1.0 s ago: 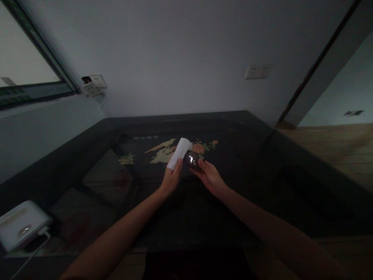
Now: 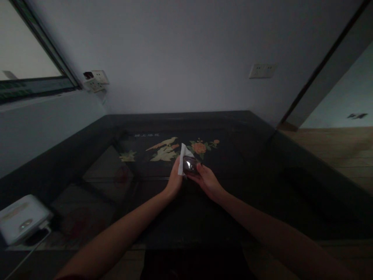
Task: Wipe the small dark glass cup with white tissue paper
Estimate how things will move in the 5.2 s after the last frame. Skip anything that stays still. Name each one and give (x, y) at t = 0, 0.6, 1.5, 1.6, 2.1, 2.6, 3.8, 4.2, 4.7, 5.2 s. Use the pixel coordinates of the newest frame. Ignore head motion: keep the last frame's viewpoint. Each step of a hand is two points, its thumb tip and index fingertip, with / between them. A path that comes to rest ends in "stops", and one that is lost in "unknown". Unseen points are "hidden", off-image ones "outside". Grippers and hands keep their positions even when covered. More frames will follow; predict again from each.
white tissue paper: (184, 157) (186, 159) (190, 162) (187, 161) (184, 159) (189, 163) (184, 159) stops
right hand: (197, 164)/(191, 164) (192, 168)/(188, 163) (188, 180)/(188, 163) (188, 179)/(189, 161) (189, 179)/(193, 158) (191, 176)/(194, 158) (185, 184)/(191, 163) (186, 184)/(191, 164) (187, 181)/(191, 162) (187, 179)/(190, 165)

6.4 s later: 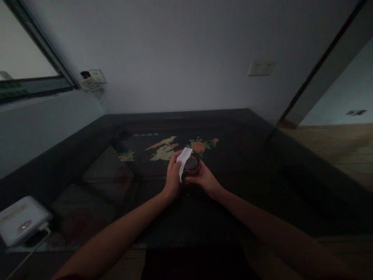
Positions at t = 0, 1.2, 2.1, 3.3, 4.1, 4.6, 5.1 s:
white tissue paper: (184, 159) (188, 162) (190, 163) (184, 159) (189, 164) (181, 155) (191, 166)
left hand: (182, 162)/(183, 153) (188, 163)/(187, 151) (189, 163)/(190, 153) (183, 156)/(187, 153) (190, 168)/(190, 153) (178, 158)/(181, 155) (190, 168)/(194, 162)
right hand: (185, 182)/(190, 161) (188, 179)/(191, 161) (189, 178)/(190, 162) (188, 177)/(188, 167) (190, 176)/(187, 165) (190, 178)/(186, 175) (190, 177)/(187, 171)

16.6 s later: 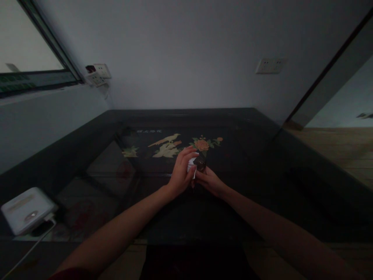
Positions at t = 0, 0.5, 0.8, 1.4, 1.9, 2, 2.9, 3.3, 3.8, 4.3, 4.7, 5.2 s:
white tissue paper: (192, 166) (188, 166) (186, 166) (190, 166) (186, 165) (191, 168) (185, 165) (193, 168) (183, 166) (193, 168) (184, 164) (194, 170)

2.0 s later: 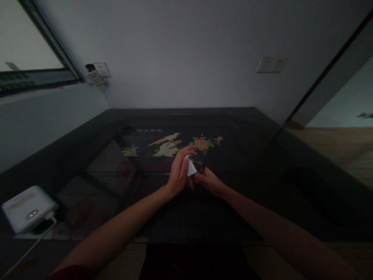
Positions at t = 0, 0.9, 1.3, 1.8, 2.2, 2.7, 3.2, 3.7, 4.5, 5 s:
white tissue paper: (191, 167) (184, 164) (192, 167) (183, 165) (193, 167) (184, 163) (194, 169) (187, 164) (196, 172) (186, 162)
left hand: (187, 158)/(195, 155) (184, 150)/(195, 153) (194, 163)/(200, 158) (184, 150)/(195, 153) (194, 165)/(201, 158) (183, 150)/(194, 153) (192, 163)/(199, 159) (186, 153)/(195, 154) (193, 167)/(202, 163) (184, 151)/(193, 155)

